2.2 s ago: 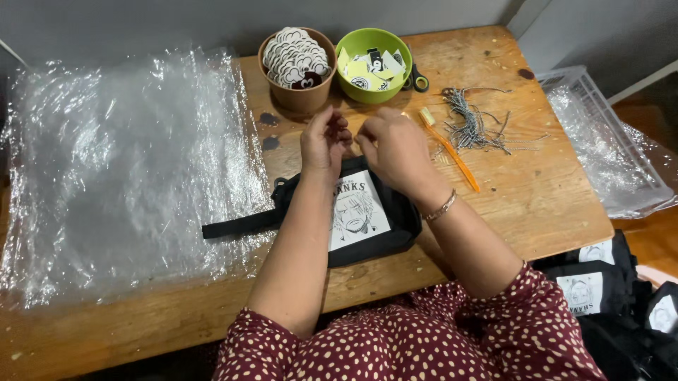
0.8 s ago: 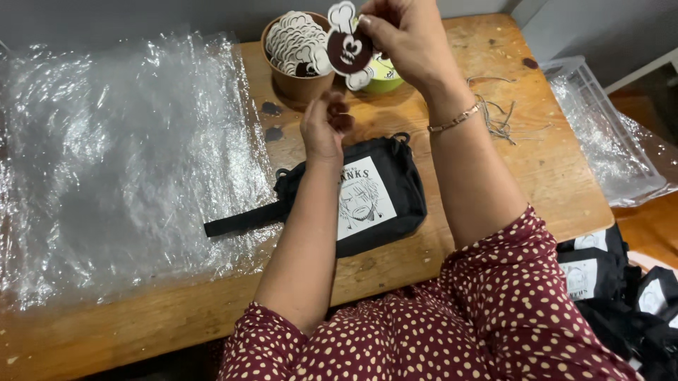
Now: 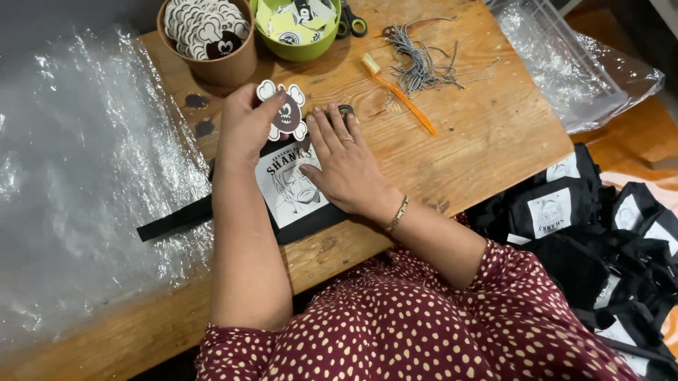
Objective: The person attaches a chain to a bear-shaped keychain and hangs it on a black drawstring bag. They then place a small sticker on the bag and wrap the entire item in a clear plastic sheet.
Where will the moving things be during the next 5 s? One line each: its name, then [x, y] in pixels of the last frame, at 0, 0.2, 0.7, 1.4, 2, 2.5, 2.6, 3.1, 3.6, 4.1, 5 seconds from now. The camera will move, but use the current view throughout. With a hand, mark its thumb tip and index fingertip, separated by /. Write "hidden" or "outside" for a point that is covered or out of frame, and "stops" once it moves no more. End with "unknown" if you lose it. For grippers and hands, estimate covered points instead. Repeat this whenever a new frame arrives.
brown and white skull-and-crossbones tag: [284, 112] [302, 119] [310, 129] [316, 135] [317, 138] [317, 137] [318, 137] [318, 137] [322, 139] [324, 135] [331, 131]
small metal ball chain: hidden hidden hidden hidden hidden hidden hidden [435, 60] [324, 110] [322, 113] [327, 108]
orange toothbrush: [400, 94] [400, 94] [400, 94] [400, 94] [398, 71] [401, 65] [402, 65] [407, 74] stops
left hand: [286, 91]/[282, 96] [302, 106]/[296, 100] [313, 111]/[308, 110] [312, 118]/[306, 121] [311, 118]/[305, 118] [312, 118]/[306, 119] [312, 118]/[307, 119] [313, 116]/[306, 120] [323, 125]/[316, 115] [328, 125]/[322, 109] [331, 125]/[328, 99]
right hand: [301, 167]/[310, 120] [309, 172]/[317, 128] [324, 151]/[332, 150] [404, 94]/[406, 95] [417, 87]/[420, 95] [390, 97]/[395, 95] [388, 95]/[395, 94] [443, 31]/[444, 37] [330, 112]/[327, 107] [328, 116]/[333, 117] [337, 111]/[336, 108]

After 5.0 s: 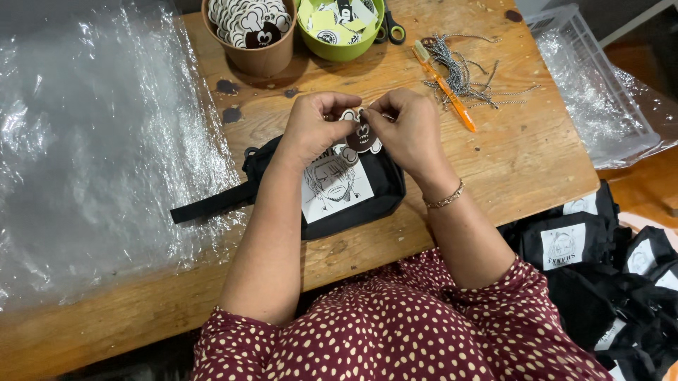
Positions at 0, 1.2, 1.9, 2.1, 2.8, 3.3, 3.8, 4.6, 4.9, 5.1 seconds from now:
brown and white skull-and-crossbones tag: [361, 133] [362, 138] [365, 144] [365, 145] [365, 146] [364, 150] [360, 151] [367, 161] stops
small metal ball chain: [361, 110] [361, 115] [362, 115] [363, 115] [364, 115] [361, 118] [359, 117] [372, 134] [373, 137] [370, 124]
left hand: [362, 127]/[363, 101] [360, 128]/[361, 94] [362, 121]/[362, 119] [364, 121]/[363, 120] [367, 124]/[366, 123] [361, 126]/[363, 129] [356, 106]/[349, 107] [360, 138]/[358, 112] [363, 139]/[362, 116] [368, 143]/[367, 119]
right hand: [370, 114]/[370, 111] [367, 116]/[366, 109] [363, 115]/[368, 108] [363, 117]/[367, 111] [364, 118]/[367, 112] [362, 121]/[364, 116] [359, 127]/[362, 119] [378, 127]/[368, 121] [374, 138]/[365, 122] [370, 131]/[373, 128]

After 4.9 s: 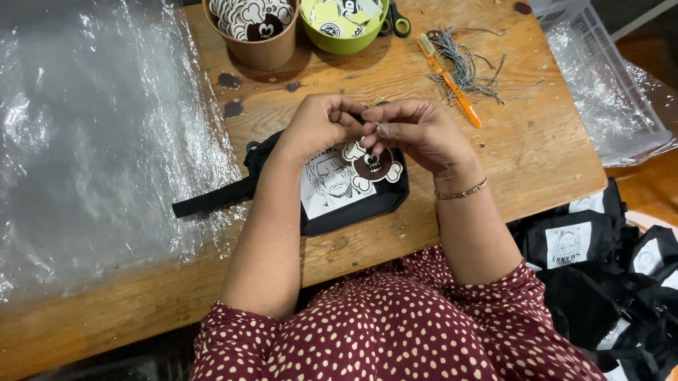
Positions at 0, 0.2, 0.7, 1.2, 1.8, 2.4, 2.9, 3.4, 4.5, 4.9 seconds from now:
brown and white skull-and-crossbones tag: [372, 163] [373, 161] [373, 157] [374, 159] [380, 167] [369, 180] [372, 184] [371, 184] [362, 155] [368, 145]
small metal ball chain: [376, 132] [373, 118] [364, 121] [369, 131] [374, 130] [361, 148] [360, 147] [361, 142] [348, 110] [351, 110]
left hand: [366, 134]/[366, 110] [371, 138]/[370, 113] [363, 118]/[375, 94] [358, 107]/[365, 83] [363, 109]/[376, 84] [359, 116]/[358, 113] [376, 116]/[372, 120] [357, 119]/[358, 117] [350, 104]/[349, 109] [351, 112]/[348, 110]
right hand: [377, 133]/[368, 117] [373, 126]/[376, 122] [368, 116]/[366, 110] [372, 116]/[374, 115] [373, 126]/[370, 121] [367, 140]/[365, 138] [368, 144]/[366, 142] [367, 143]/[367, 141] [352, 113]/[356, 113] [358, 111]/[358, 108]

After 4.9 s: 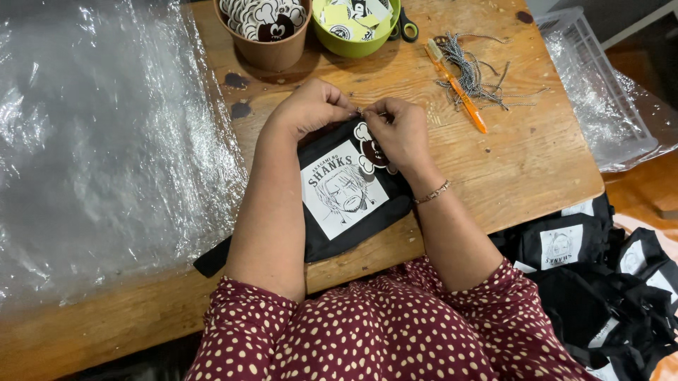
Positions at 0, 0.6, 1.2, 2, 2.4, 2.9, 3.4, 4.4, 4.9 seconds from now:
small metal ball chain: [360, 113] [354, 112] hidden hidden hidden [353, 110] [353, 110] [352, 113] [361, 129]
left hand: [360, 116]/[356, 113] [356, 112]/[352, 113] [358, 113]/[353, 115] [356, 111]/[349, 114] [357, 111]/[351, 115] [356, 109]/[352, 114] [357, 112]/[352, 116] [348, 106]/[347, 117] [351, 97]/[349, 106]
right hand: [367, 115]/[366, 111] [356, 117]/[358, 117] [363, 115]/[358, 118] [351, 116]/[361, 120] [362, 112]/[360, 116] [360, 111]/[360, 110] [358, 112]/[360, 111] [357, 114]/[359, 111] [365, 120]/[361, 110]

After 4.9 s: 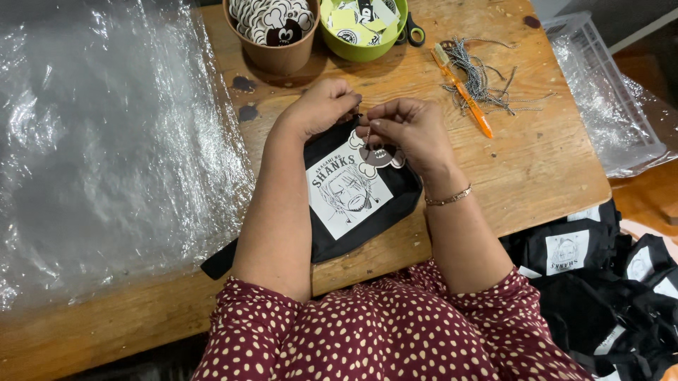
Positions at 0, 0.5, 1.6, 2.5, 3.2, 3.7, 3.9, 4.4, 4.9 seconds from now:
brown and white skull-and-crossbones tag: [377, 153] [369, 151] [367, 144] [369, 143] [373, 144] [374, 145] [374, 144] [378, 145] [369, 146]
small metal ball chain: [368, 133] [361, 121] [362, 104] [361, 107] [366, 107] [367, 108] [365, 108] stops
left hand: [358, 101]/[355, 110] [361, 102]/[359, 109] [363, 98]/[355, 107] [366, 105]/[366, 101] [364, 111]/[367, 101] [367, 113]/[363, 105] [367, 116]/[362, 108] [369, 132]/[368, 121] [366, 118]/[367, 105]
right hand: [371, 125]/[368, 115] [364, 125]/[367, 114] [367, 105]/[365, 111] [365, 112]/[361, 113] [371, 114]/[366, 116] [373, 110]/[366, 116] [374, 108]/[367, 113] [367, 114]/[369, 112] [367, 111]/[364, 105]

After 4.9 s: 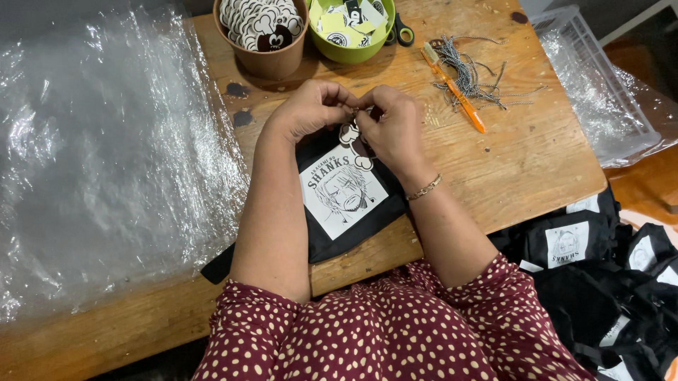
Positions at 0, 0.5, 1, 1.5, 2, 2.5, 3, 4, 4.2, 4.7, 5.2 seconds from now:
left hand: [358, 117]/[359, 105] [354, 103]/[358, 103] [351, 103]/[349, 108] [350, 107]/[353, 108] [352, 108]/[348, 109] [354, 107]/[349, 104] [354, 110]/[348, 110] [364, 122]/[357, 106] [365, 122]/[359, 105] [359, 108]/[360, 98] [359, 107]/[355, 106]

